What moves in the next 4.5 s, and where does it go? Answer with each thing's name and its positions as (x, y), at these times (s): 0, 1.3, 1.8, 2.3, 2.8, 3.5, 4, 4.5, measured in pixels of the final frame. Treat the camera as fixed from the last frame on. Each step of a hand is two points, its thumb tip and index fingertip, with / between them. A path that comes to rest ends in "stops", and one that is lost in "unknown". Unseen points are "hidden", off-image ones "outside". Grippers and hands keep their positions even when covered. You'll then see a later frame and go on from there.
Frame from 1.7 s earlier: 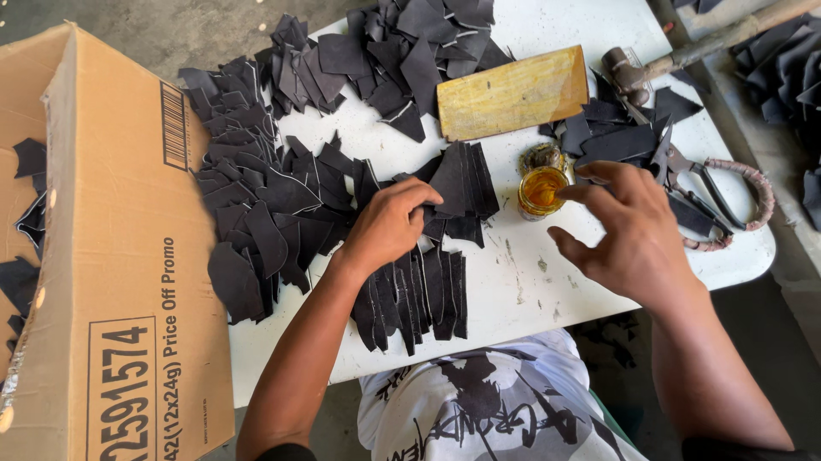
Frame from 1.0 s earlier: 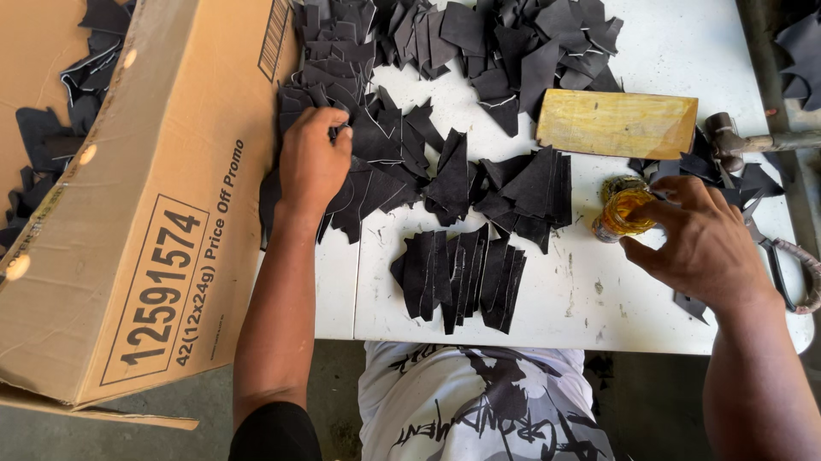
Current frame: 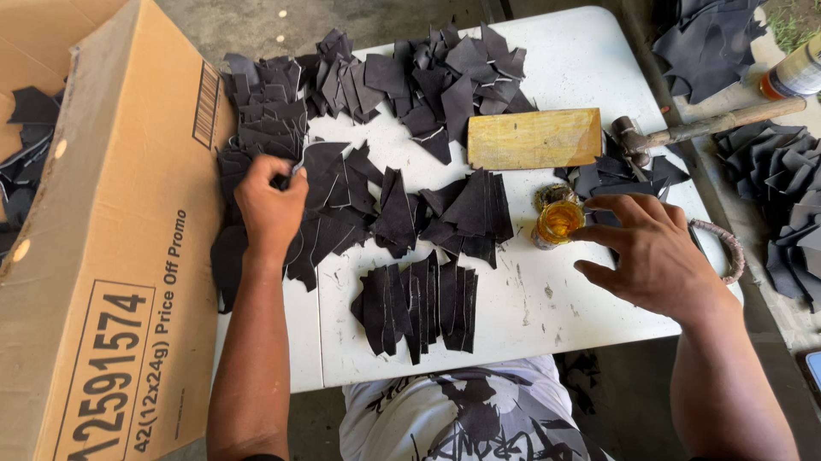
black angular leather piece: (321, 172) (473, 251) (454, 260) (452, 257) (448, 256) (442, 249) (433, 246) (438, 260)
left hand: (305, 170)/(292, 166) (482, 272)/(488, 230) (450, 279)/(460, 226) (449, 279)/(458, 226) (447, 276)/(454, 220) (439, 281)/(445, 207) (448, 270)/(433, 202) (453, 289)/(440, 233)
right hand: (581, 269)/(577, 236) (502, 225)/(547, 159) (524, 288)/(498, 236) (517, 294)/(495, 249) (507, 326)/(476, 288) (488, 348)/(457, 304) (492, 377)/(470, 340) (506, 274)/(494, 199)

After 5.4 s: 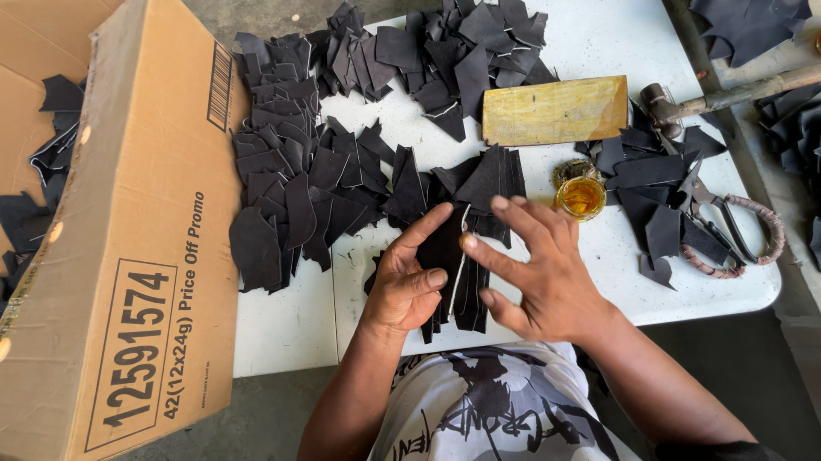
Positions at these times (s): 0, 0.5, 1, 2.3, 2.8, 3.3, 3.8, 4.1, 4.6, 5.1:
black angular leather piece: (443, 247) (441, 242) (422, 235) (482, 183) (466, 185) (466, 185) (466, 185) (466, 185) hidden hidden
black rectangular leather piece: hidden hidden hidden hidden hidden hidden hidden (343, 162) (436, 182) (493, 195)
left hand: (443, 277)/(448, 208) (444, 271)/(443, 202) (435, 255)/(403, 195) (464, 203)/(462, 195) (340, 148)/(335, 137) (351, 174)/(323, 170) (346, 179)/(314, 156) (332, 163)/(316, 146) (415, 191)/(408, 181) (491, 233)/(482, 195)
right hand: (483, 294)/(467, 243) (482, 326)/(462, 278) (500, 309)/(494, 255) (604, 252)/(650, 191) (591, 233)/(594, 211) (574, 241)/(575, 211) (565, 243)/(568, 212) (592, 250)/(591, 213) (594, 221)/(663, 152) (502, 225)/(559, 150)

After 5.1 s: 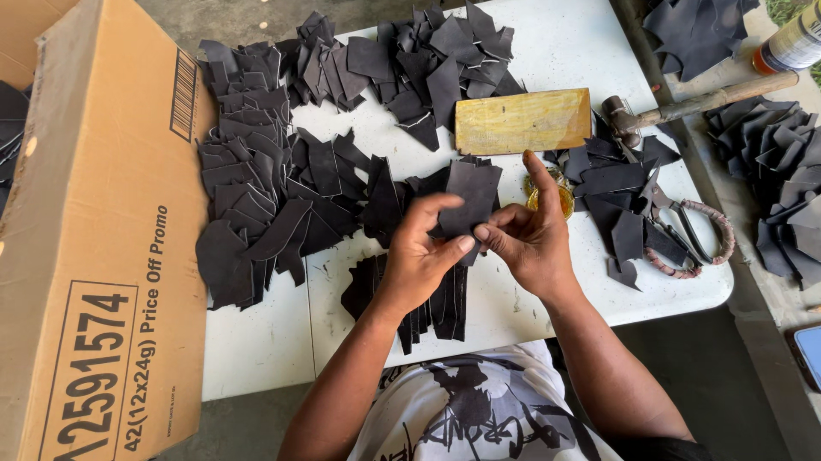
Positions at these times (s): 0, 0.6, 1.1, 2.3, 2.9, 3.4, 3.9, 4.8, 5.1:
black rectangular leather piece: (470, 201) (466, 229) (470, 234) (456, 228) (457, 235) (456, 243) (433, 239) (445, 198) (435, 185)
left hand: (468, 240)/(458, 202) (453, 269)/(458, 213) (453, 270)/(460, 216) (439, 260)/(450, 202) (434, 263)/(446, 207) (441, 277)/(454, 217) (437, 266)/(402, 210) (414, 183)/(445, 187) (351, 151)/(363, 128)
right hand: (479, 231)/(532, 156) (523, 269)/(511, 211) (505, 247)/(509, 186) (456, 326)/(443, 275) (470, 297)/(461, 254) (479, 294)/(468, 245) (517, 245)/(529, 191) (566, 241)/(580, 210) (560, 232)/(563, 212)

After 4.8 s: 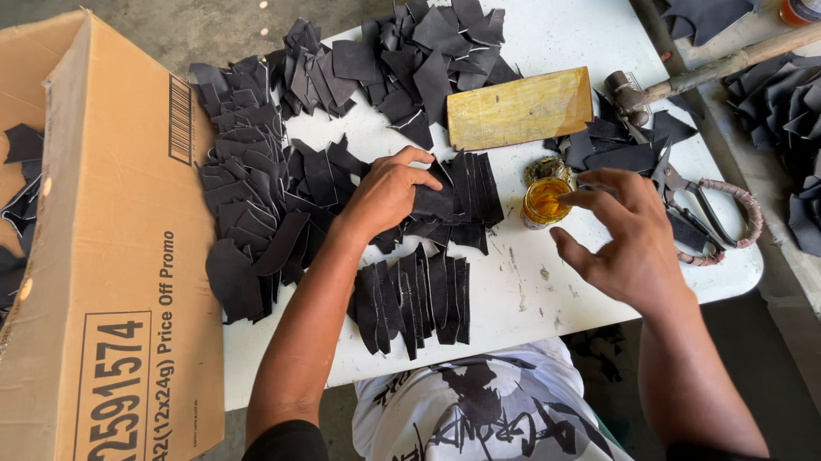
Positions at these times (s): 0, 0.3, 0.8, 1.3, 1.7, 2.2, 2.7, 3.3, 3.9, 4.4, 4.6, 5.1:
black rectangular leather piece: (434, 199) (418, 188) stops
black notched leather piece: hidden hidden (330, 165) (326, 172) (342, 191) (423, 262) (429, 267) (425, 265) (429, 268) (425, 253) stops
left hand: (406, 185)/(437, 186) (337, 161)/(346, 138) (325, 173)/(309, 164) (318, 162)/(306, 156) (340, 190)/(343, 166) (420, 279)/(423, 221) (423, 283)/(430, 225) (420, 274)/(422, 225) (421, 280)/(430, 233) (420, 285)/(426, 211) stops
right hand: (560, 233)/(571, 199) (556, 222)/(558, 202) (549, 232)/(547, 202) (562, 244)/(556, 205) (609, 229)/(628, 180) (507, 295)/(462, 225) (482, 299)/(451, 243) (475, 344)/(439, 298) (469, 290)/(452, 213) (463, 324)/(437, 281) (466, 342)/(442, 303) (456, 370)/(429, 325)

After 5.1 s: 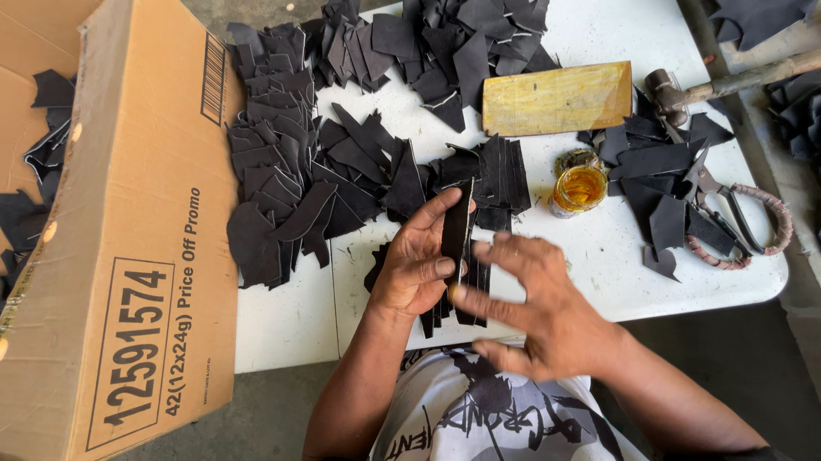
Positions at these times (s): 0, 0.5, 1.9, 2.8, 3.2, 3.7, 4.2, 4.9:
black notched leather piece: (455, 232) (455, 249) (453, 167) stops
long black leather strip: (359, 136) (359, 136) (363, 135) (409, 183) (442, 232) (451, 277) (446, 276) (454, 251)
left hand: (453, 265)/(458, 192) (446, 286)/(456, 211) (374, 139)/(346, 148) (404, 190)/(401, 164) (438, 229)/(436, 189) (445, 267)/(452, 212) (441, 259)/(451, 204) (449, 259)/(442, 217)
right hand: (481, 350)/(460, 302) (498, 258)/(497, 194) (586, 213)/(586, 192) (577, 241)/(590, 196) (546, 270)/(535, 205) (487, 267)/(482, 194) (485, 307)/(461, 258) (486, 305)/(467, 246)

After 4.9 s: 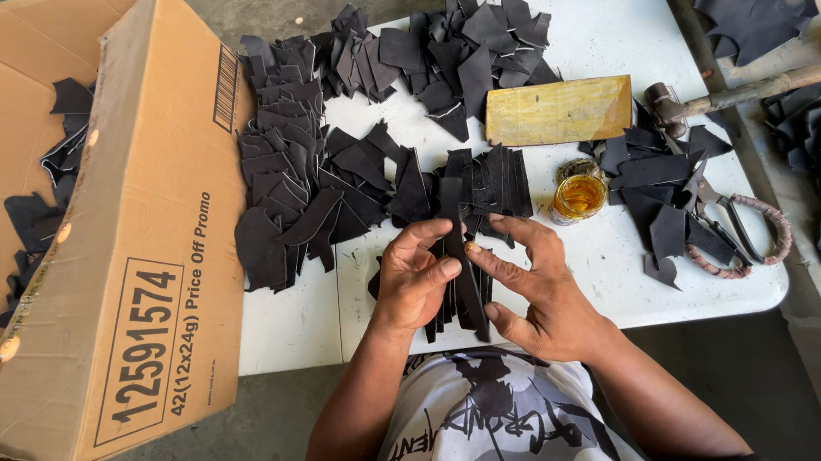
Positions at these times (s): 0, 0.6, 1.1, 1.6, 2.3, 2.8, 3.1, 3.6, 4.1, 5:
long black leather strip: (459, 259) (449, 250) (452, 235) (453, 231) (458, 235) (451, 236) (458, 235) (450, 246) (429, 259) (460, 178)
left hand: (454, 267)/(447, 226) (446, 269)/(444, 214) (441, 268)/(443, 225) (446, 267)/(445, 215) (455, 276)/(451, 224) (446, 264)/(444, 213) (446, 270)/(447, 229) (444, 274)/(442, 233) (424, 274)/(413, 224) (449, 175)/(460, 174)
right hand: (490, 312)/(472, 254) (491, 331)/(466, 289) (482, 342)/(456, 290) (486, 334)/(465, 299) (491, 315)/(476, 273) (482, 350)/(457, 322) (481, 314)/(459, 277) (484, 347)/(457, 320) (539, 256)/(540, 204) (600, 242)/(627, 193)

